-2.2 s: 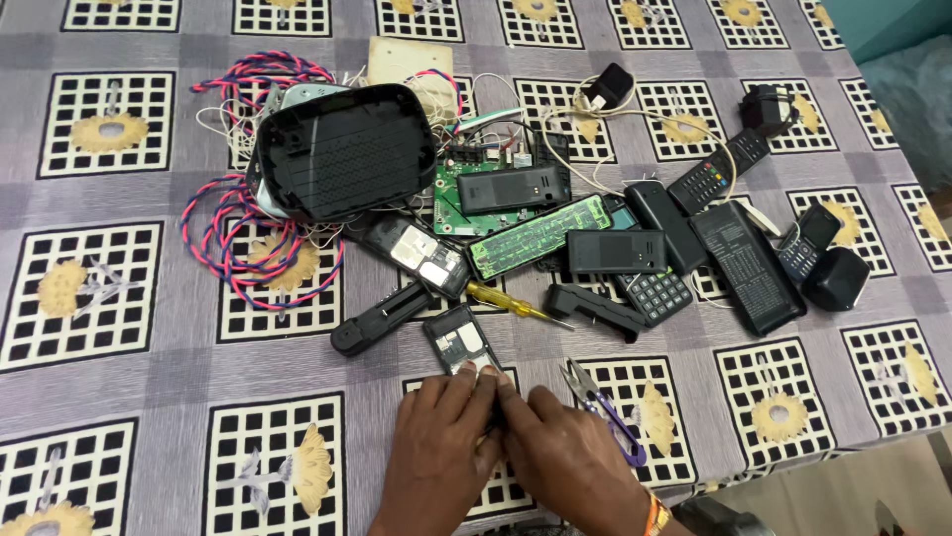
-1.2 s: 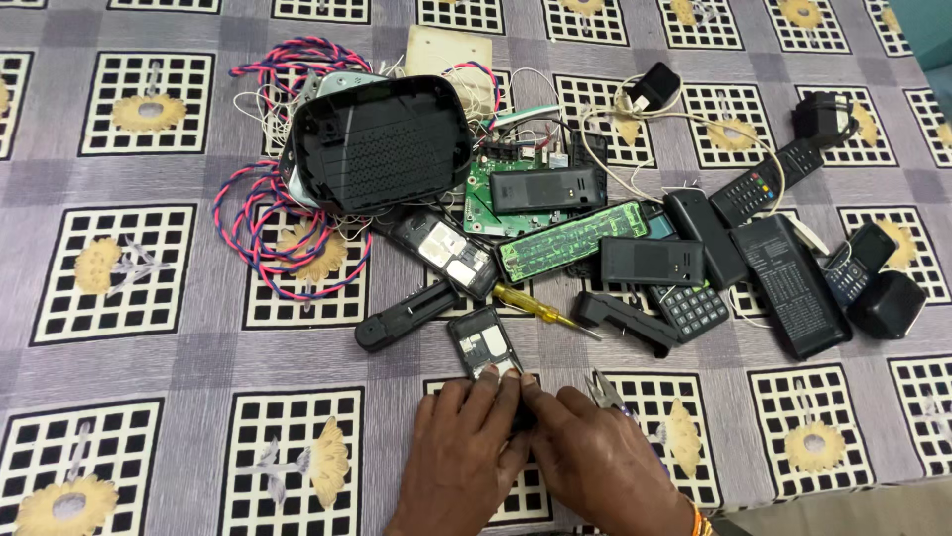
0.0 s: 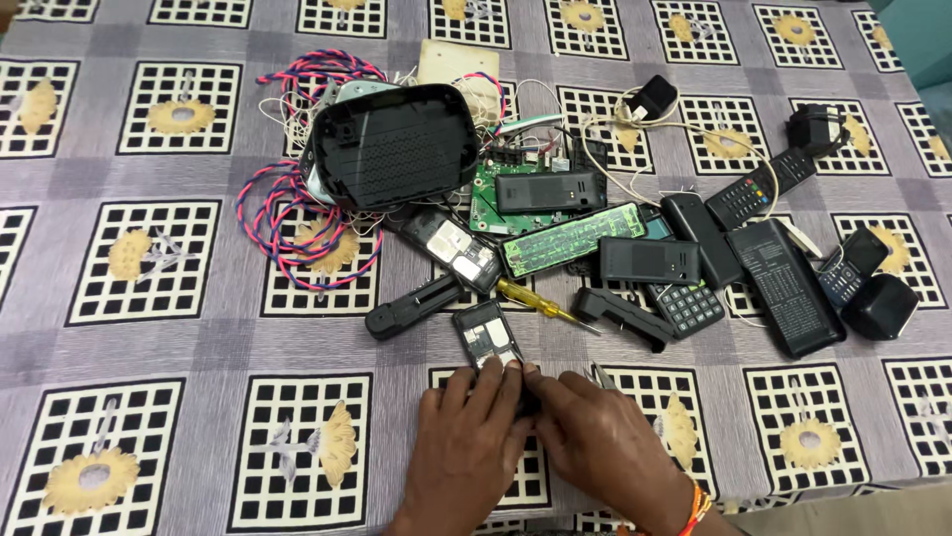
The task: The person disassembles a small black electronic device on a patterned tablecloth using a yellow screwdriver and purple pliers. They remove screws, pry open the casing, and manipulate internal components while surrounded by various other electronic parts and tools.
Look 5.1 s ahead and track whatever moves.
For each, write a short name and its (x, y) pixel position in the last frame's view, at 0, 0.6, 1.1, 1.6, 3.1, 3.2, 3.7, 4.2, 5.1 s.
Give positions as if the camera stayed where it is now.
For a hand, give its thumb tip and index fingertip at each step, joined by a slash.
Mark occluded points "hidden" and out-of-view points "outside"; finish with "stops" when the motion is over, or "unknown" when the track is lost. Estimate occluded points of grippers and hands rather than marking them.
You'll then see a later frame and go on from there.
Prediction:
small black phone with open back: (492, 350) (482, 345) (483, 344) (479, 344) (478, 354) stops
small green screwdriver: hidden hidden (571, 300) (561, 324) (515, 358) (510, 357) (516, 366) (510, 374) (541, 353)
left hand: (526, 429)/(514, 368) (479, 430)/(486, 371) (489, 428)/(481, 366) (486, 417)/(465, 367) (445, 408)/(456, 360) (452, 410)/(459, 360) (444, 418)/(465, 357) (448, 410)/(463, 358) (448, 416)/(468, 364)
right hand: (544, 416)/(527, 370) (561, 312)/(528, 288) (560, 310)/(540, 281) (576, 335)/(549, 322) (539, 373)/(533, 350) (533, 376)/(529, 353) (538, 390)/(554, 369) (526, 388)/(540, 382) (572, 365)/(556, 347)

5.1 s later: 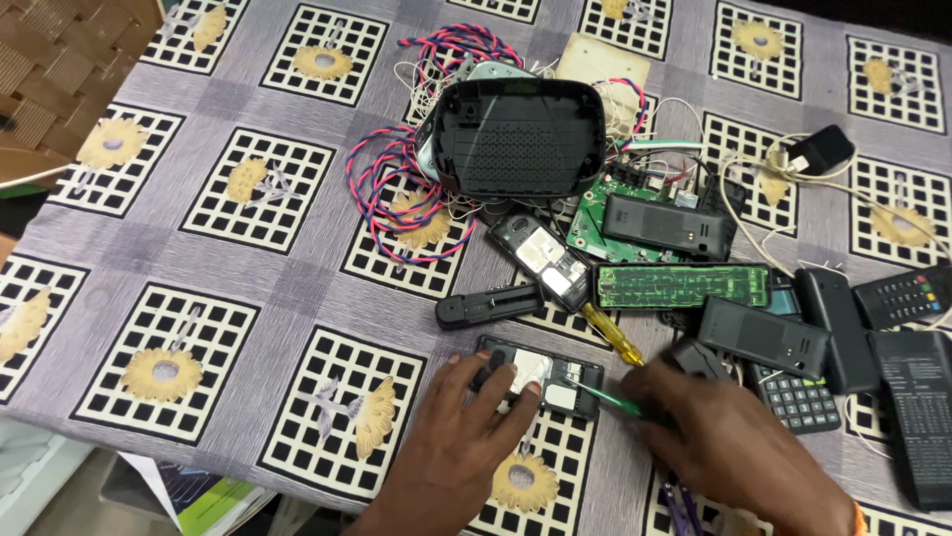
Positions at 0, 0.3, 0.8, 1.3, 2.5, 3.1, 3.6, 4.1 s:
small green screwdriver: (610, 399) (656, 371) (565, 363) (599, 359) (574, 367) (572, 368) (569, 382) (560, 382)
black oblong battery charger: (489, 305) (489, 305) (489, 305) (489, 305) (491, 301) (509, 287) stops
left hand: (496, 434)/(531, 389) (492, 442)/(532, 392) (492, 441)/(528, 389) (495, 444)/(528, 390) (509, 375)/(514, 349) (527, 383)/(520, 344) (527, 377)/(518, 338) (527, 372)/(521, 340)
right hand: (643, 424)/(630, 398) (642, 382)/(624, 369) (559, 373)/(558, 356) (588, 357)/(595, 358) (565, 381)/(574, 373) (565, 385)/(566, 373) (559, 393)/(554, 386) (551, 395)/(545, 383)

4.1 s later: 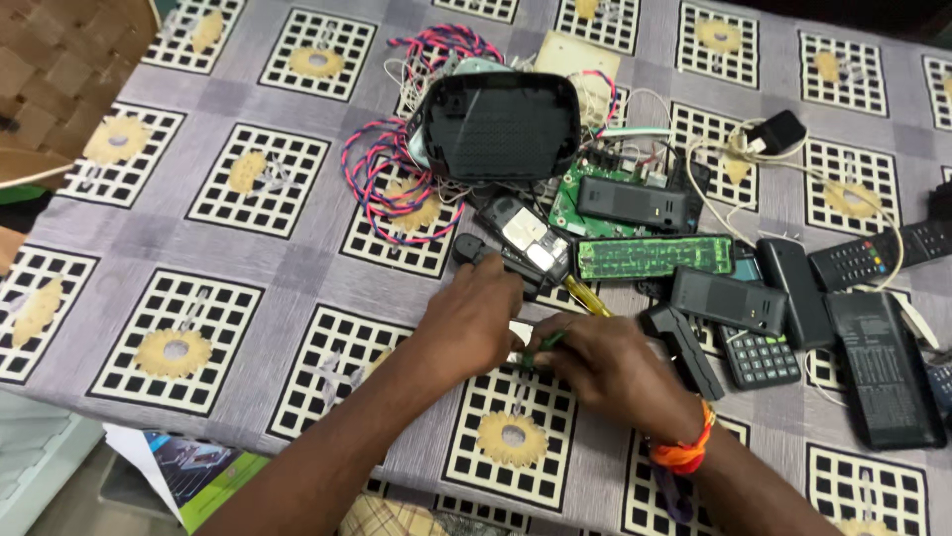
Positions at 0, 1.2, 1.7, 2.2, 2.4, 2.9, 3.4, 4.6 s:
small green screwdriver: (547, 344) (553, 327) (546, 328) (544, 331) (543, 330) (564, 311) (564, 332) (639, 278)
left hand: (517, 340)/(510, 310) (489, 393)/(507, 358) (489, 393)/(508, 358) (487, 396)/(509, 358) (491, 405)/(511, 362) (486, 404)/(518, 357) (487, 405)/(516, 361) (504, 421)/(522, 363)
right hand: (540, 356)/(534, 345) (542, 336)/(539, 323) (542, 341)/(536, 329) (547, 343)/(539, 329) (548, 340)/(537, 325) (556, 320)/(549, 312) (555, 338)/(553, 327) (622, 292)/(611, 263)

